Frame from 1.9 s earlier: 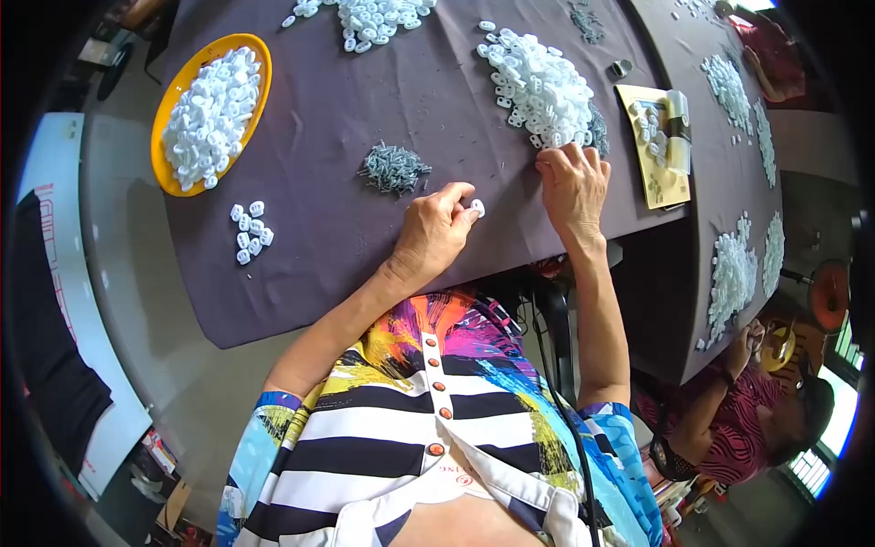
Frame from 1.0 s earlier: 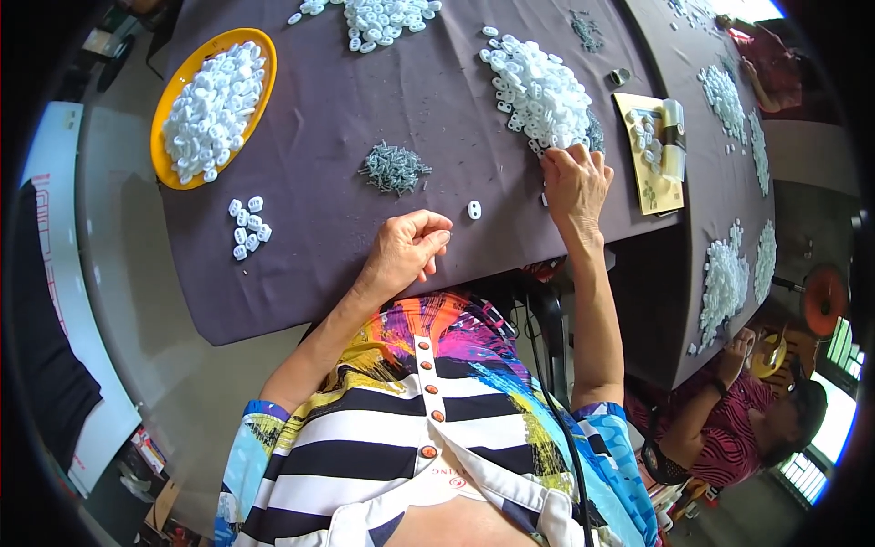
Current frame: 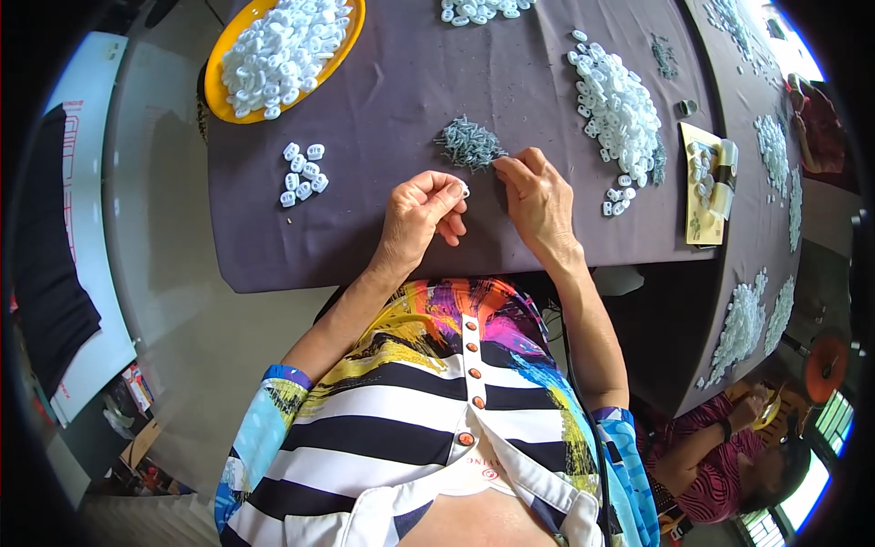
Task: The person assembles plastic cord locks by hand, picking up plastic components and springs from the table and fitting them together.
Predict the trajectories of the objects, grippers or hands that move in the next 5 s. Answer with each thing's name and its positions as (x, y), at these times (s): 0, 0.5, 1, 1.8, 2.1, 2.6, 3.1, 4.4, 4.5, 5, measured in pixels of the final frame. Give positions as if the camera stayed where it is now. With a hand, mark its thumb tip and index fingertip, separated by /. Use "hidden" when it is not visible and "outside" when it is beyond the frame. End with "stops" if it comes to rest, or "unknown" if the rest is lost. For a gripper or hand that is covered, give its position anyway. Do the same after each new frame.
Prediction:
white cord lock plunger: (465, 190) (466, 191) (477, 202) (482, 206) (490, 201) (482, 191) (479, 196) hidden hidden hidden
left hand: (458, 184)/(463, 192) (461, 185)/(466, 193) (473, 192)/(479, 197) (481, 201)/(485, 207) (487, 195)/(491, 199) (478, 184)/(481, 188) (473, 190)/(477, 192) (486, 204)/(487, 212) stops
right hand: (511, 173)/(503, 166) (498, 196)/(492, 191) (495, 201)/(483, 194) (499, 212)/(501, 199) (569, 204)/(568, 192) (542, 205)/(549, 196) (502, 206)/(502, 199) (504, 208)/(493, 196) (502, 205)/(493, 195) (496, 217)/(487, 204)

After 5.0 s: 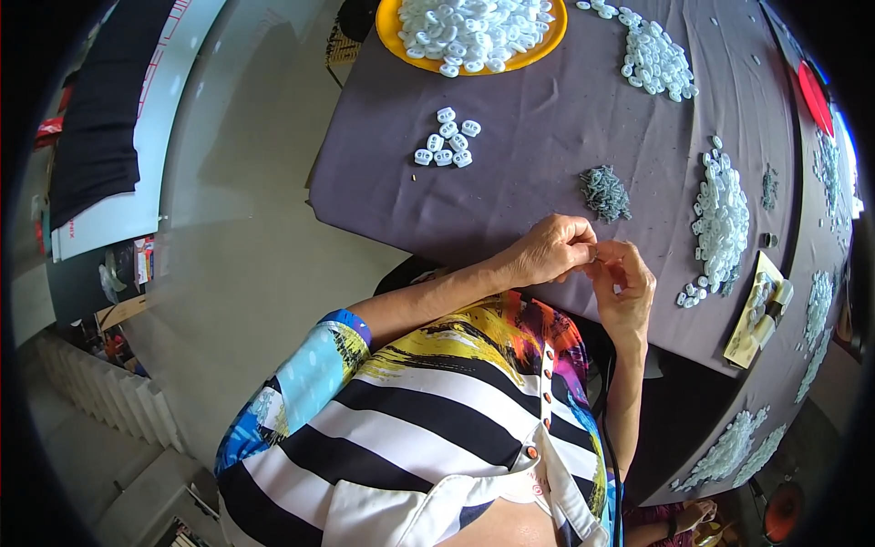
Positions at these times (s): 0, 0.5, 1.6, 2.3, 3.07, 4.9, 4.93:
white cord lock plunger: hidden (587, 248) (585, 252) (585, 252) (603, 251) stops
left hand: (593, 252)/(591, 257) (591, 243)/(588, 249) (587, 250)/(586, 253) (587, 247)/(584, 249) (603, 244)/(601, 248) (611, 244)/(609, 246) (611, 244)/(609, 246)
right hand: (600, 266)/(601, 252) (601, 255)/(603, 245) (594, 258)/(601, 250) (605, 265)/(609, 249) (621, 264)/(625, 257) (623, 255)/(623, 240) (623, 255)/(623, 240)

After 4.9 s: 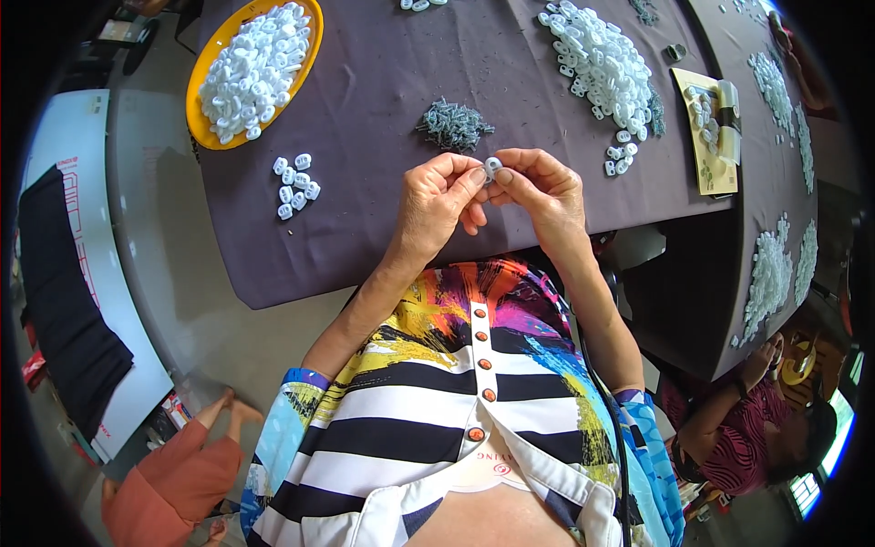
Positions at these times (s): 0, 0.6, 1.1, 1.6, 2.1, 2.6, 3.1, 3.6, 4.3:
left hand: (483, 169)/(487, 171) (476, 163)/(482, 166) (475, 165)/(479, 163) (476, 165)/(479, 165) (476, 163)/(479, 163) (480, 151)/(491, 155) (477, 155)/(486, 165) (479, 158)/(485, 173) (479, 164)/(488, 176)
right hand: (504, 170)/(496, 156) (496, 171)/(489, 146) (495, 170)/(488, 148) (498, 169)/(491, 150) (503, 167)/(491, 144) (492, 176)/(483, 147) stops

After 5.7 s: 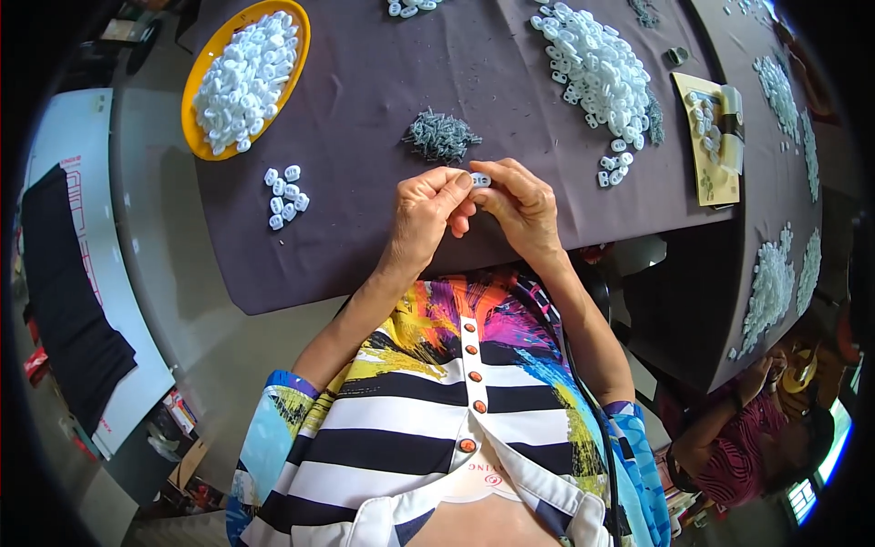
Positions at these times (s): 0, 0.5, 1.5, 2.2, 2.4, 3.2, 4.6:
white cord lock housing: (480, 179) (331, 190) (318, 186) stops
left hand: (465, 173)/(475, 191) (324, 183)/(331, 195) (450, 185)/(459, 181) (448, 180)/(451, 185) (449, 180)/(452, 184) unknown
right hand: (476, 193)/(476, 167) (575, 151)/(576, 142) (469, 184)/(466, 192) (486, 143)/(485, 139) (490, 144)/(489, 140) (498, 158)/(490, 150) (479, 170)/(472, 158)

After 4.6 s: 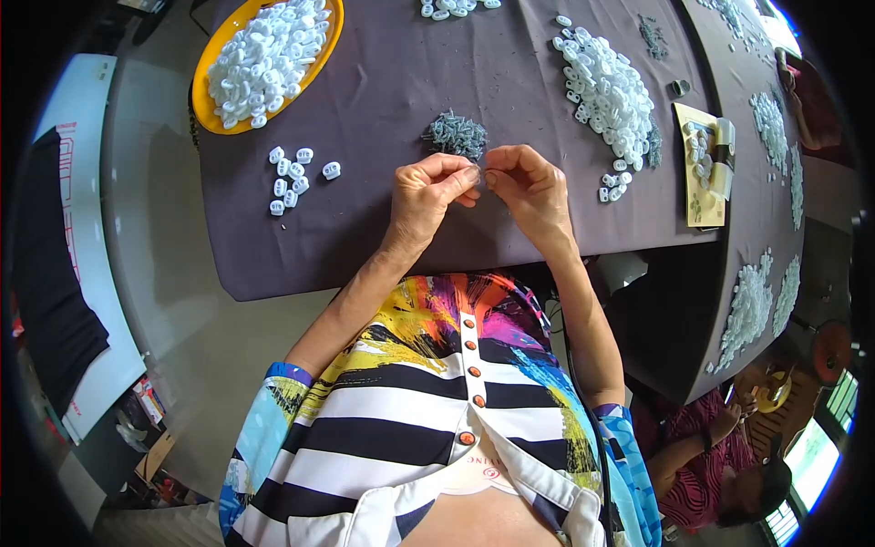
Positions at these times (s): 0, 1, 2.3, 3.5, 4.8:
white cord lock housing: hidden hidden hidden (592, 180) (494, 171)
right hand: (494, 173)/(489, 161) (487, 173)/(483, 168) (484, 176)/(485, 179) (608, 186)/(606, 178) (504, 175)/(499, 164)

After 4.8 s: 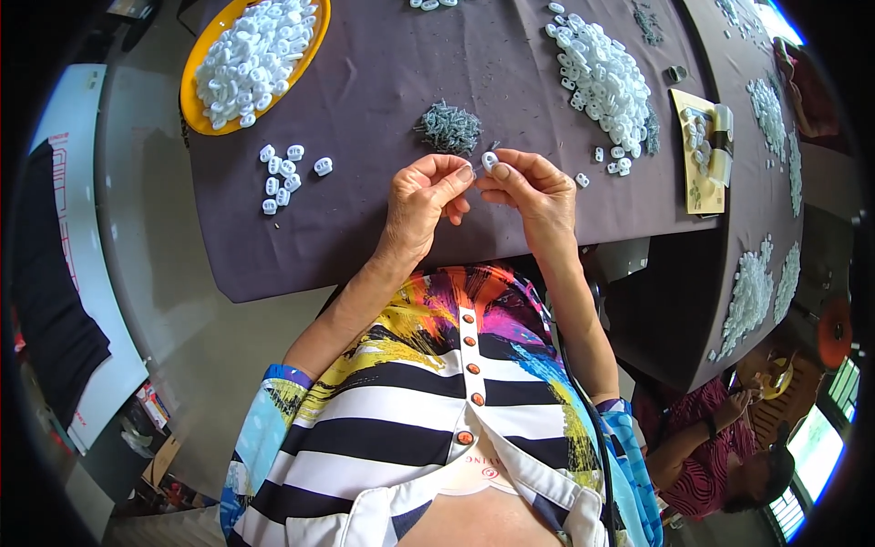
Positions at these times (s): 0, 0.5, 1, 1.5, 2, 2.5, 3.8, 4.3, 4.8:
white cord lock housing: (489, 161) (488, 162) (484, 164) (484, 167) (482, 168) (477, 172) (484, 177) (485, 177) (481, 185)
right hand: (500, 166)/(495, 154) (498, 166)/(494, 153) (492, 169)/(489, 156) (490, 170)/(487, 158) (486, 173)/(485, 161) (482, 176)/(480, 165) (491, 181)/(481, 164) (475, 189)/(476, 158) (478, 197)/(476, 170)

